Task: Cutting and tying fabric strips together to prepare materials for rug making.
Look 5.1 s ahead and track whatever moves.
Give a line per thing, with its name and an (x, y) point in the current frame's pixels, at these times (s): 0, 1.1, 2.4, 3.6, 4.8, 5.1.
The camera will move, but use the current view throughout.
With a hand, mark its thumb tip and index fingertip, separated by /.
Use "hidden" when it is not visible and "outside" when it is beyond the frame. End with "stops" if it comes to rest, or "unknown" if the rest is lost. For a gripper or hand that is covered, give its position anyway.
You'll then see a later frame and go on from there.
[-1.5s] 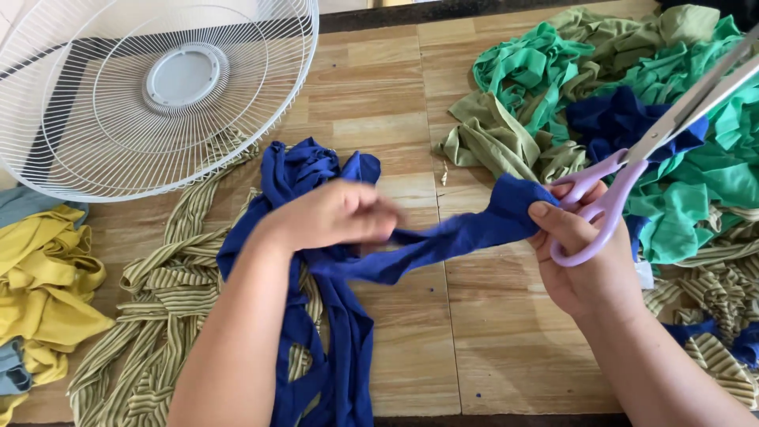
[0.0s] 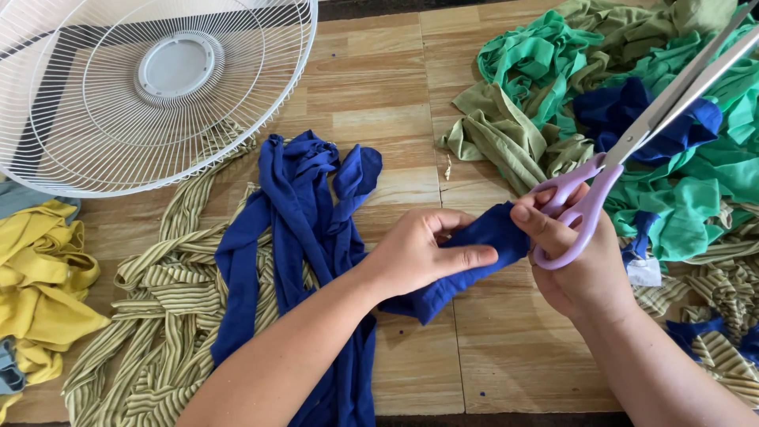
purple-handled scissors: (614, 163) (453, 226) (453, 228) (459, 228) (487, 238) (491, 238)
long blue fabric strip: (468, 255) (399, 185) (389, 183) (384, 189) (375, 214) (374, 225)
left hand: (485, 254)/(485, 244) (391, 145)/(404, 168) (382, 143)/(389, 176) (383, 155)/(400, 171) (388, 186)/(388, 203) (395, 207)/(395, 221)
right hand: (523, 216)/(538, 195) (453, 278)/(444, 276) (450, 283)/(451, 283) (463, 280)/(466, 275) (495, 287)/(510, 279) (503, 290)/(524, 279)

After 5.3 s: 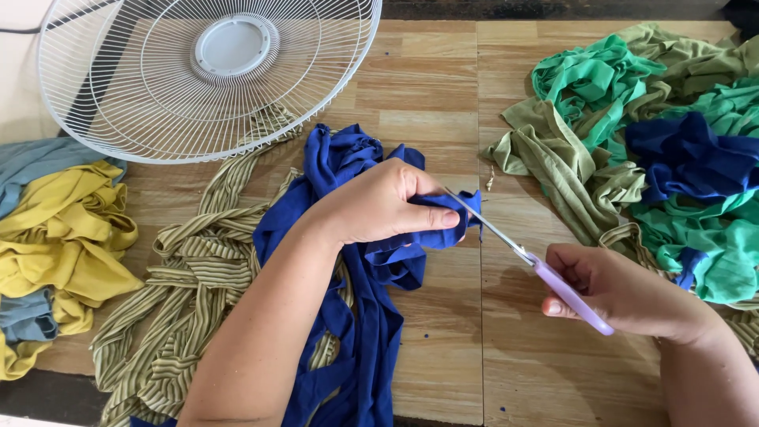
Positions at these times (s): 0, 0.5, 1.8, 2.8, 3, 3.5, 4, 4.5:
purple-handled scissors: (530, 259) (543, 271) (612, 194) (627, 185) (631, 185) (662, 191) (602, 198) (611, 198)
long blue fabric strip: (429, 235) (441, 260) (482, 253) (506, 245) (507, 243) (501, 259) (504, 248) (501, 249)
left hand: (451, 225)/(457, 223) (457, 257)/(469, 252) (507, 236)/(512, 200) (517, 240)/(512, 232) (519, 245)/(522, 229) (519, 238)/(520, 232) (528, 265)/(524, 244) (527, 244)/(520, 227)
right hand: (536, 307)/(554, 300) (552, 313)/(570, 306) (535, 250)/(555, 220) (551, 240)/(564, 225) (554, 235)/(561, 224) (570, 237)/(581, 213) (540, 251)/(558, 232) (540, 250)/(560, 229)

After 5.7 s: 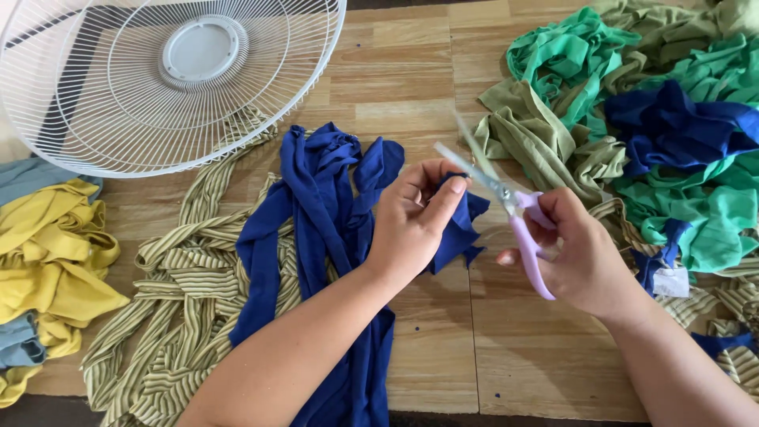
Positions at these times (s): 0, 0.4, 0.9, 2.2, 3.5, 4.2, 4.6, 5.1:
purple-handled scissors: (510, 199) (498, 201) (494, 203) (558, 162) (616, 162) (601, 190) (618, 176) (597, 179)
long blue fabric strip: (455, 231) (452, 232) (455, 231) (508, 251) (492, 263) stops
left hand: (462, 186)/(460, 185) (457, 187)/(460, 173) (459, 181)/(454, 188) (505, 268)/(510, 249) (498, 230)/(505, 220) (490, 220)/(490, 220) (500, 225)/(495, 214) (499, 222)/(494, 216)
right hand: (509, 235)/(533, 219) (498, 255)/(536, 220) (497, 254)/(526, 228) (533, 220)/(518, 219) (546, 224)/(554, 201) (514, 250)/(544, 204) (518, 221)/(555, 210) (510, 225)/(542, 215)

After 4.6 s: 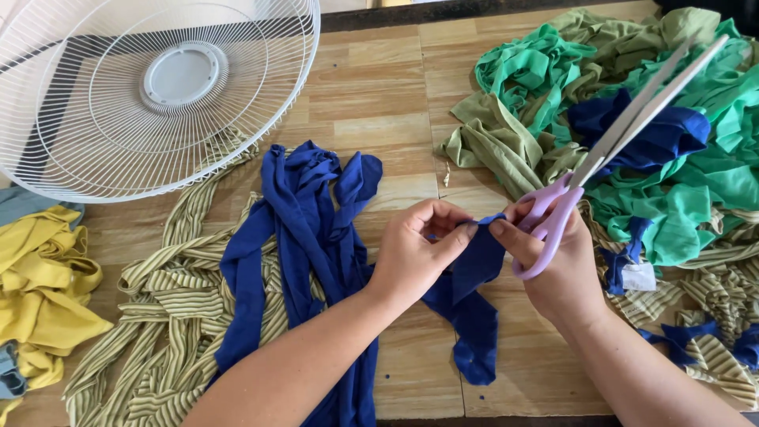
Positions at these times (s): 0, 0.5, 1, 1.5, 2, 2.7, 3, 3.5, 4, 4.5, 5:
purple-handled scissors: (578, 180) (560, 184) (582, 181) (549, 189) (590, 189) (470, 209) (470, 208) (464, 211) (469, 214) (532, 170) (543, 183)
long blue fabric strip: (474, 263) (472, 265) (464, 272) (466, 279) (465, 289) (424, 267) (424, 266) (426, 267) (426, 272) (389, 272) (401, 277)
left hand: (474, 232)/(469, 222) (472, 229)/(467, 224) (482, 236)/(474, 224) (489, 236)/(478, 200) (496, 248)/(485, 222) (424, 196)/(429, 184) (427, 197)/(429, 182) (423, 193)/(425, 191) (425, 194)/(428, 190) (304, 149)/(298, 149) (330, 149)/(324, 140)
right hand: (489, 227)/(523, 216) (483, 231)/(513, 220) (496, 227)/(522, 213) (477, 236)/(508, 218) (499, 230)/(529, 222) (473, 252)/(501, 222) (477, 256)/(505, 221) (470, 255)/(500, 236) (478, 246)/(506, 244) (572, 203)/(587, 198) (488, 387)/(471, 364)

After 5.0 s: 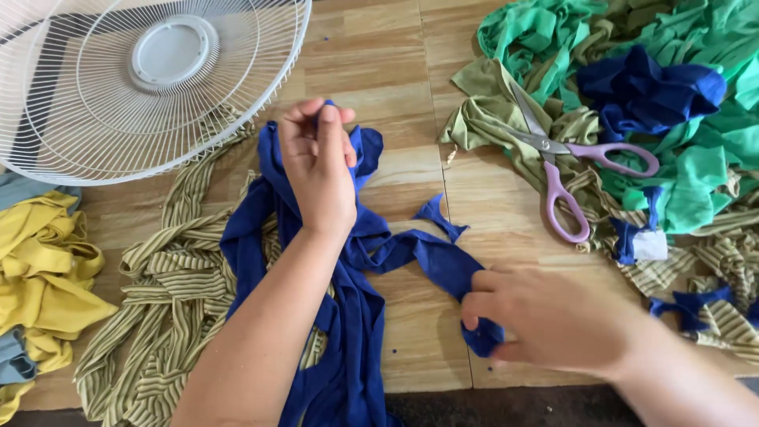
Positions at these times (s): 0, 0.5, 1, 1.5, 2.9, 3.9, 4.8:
long blue fabric strip: (409, 247) (486, 242) (475, 230) (474, 256) (482, 248) (500, 235) (471, 235)
left hand: (331, 115)/(325, 106) (493, 226)/(496, 213) (489, 213)/(486, 202) (478, 210)/(460, 176) (489, 199)/(477, 187) (502, 214)/(497, 207) (480, 203)/(481, 189)
right hand: (500, 356)/(483, 334) (538, 196)/(524, 192) (515, 209)/(501, 186) (504, 202)/(494, 175) (488, 194)/(495, 171) (507, 185)/(515, 159) (502, 215)/(506, 189)

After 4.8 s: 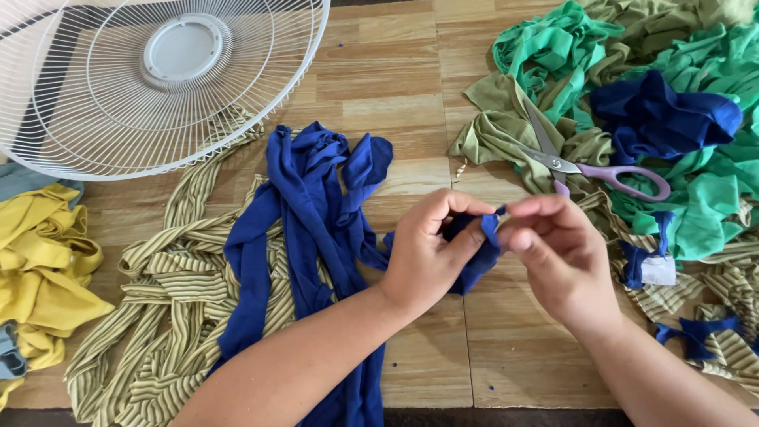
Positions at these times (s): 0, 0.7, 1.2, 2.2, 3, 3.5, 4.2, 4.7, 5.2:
long blue fabric strip: (477, 255) (508, 241) (486, 258) (510, 222) (539, 168) (513, 124) (486, 214) (482, 212) (466, 197)
left hand: (487, 223)/(490, 209) (490, 248)/(490, 228) (492, 231)/(491, 223) (499, 265)/(488, 225) (423, 172)/(424, 153) (199, 92)/(239, 138) (465, 209)/(473, 180) (490, 233)/(479, 208) (505, 247)/(506, 231)
right hand: (508, 236)/(513, 209) (559, 194)/(553, 187) (510, 226)/(512, 212) (576, 182)/(560, 190) outside/(753, 140) outside/(751, 138) (550, 195)/(534, 192) (525, 205)/(521, 198) (534, 199)/(532, 194)

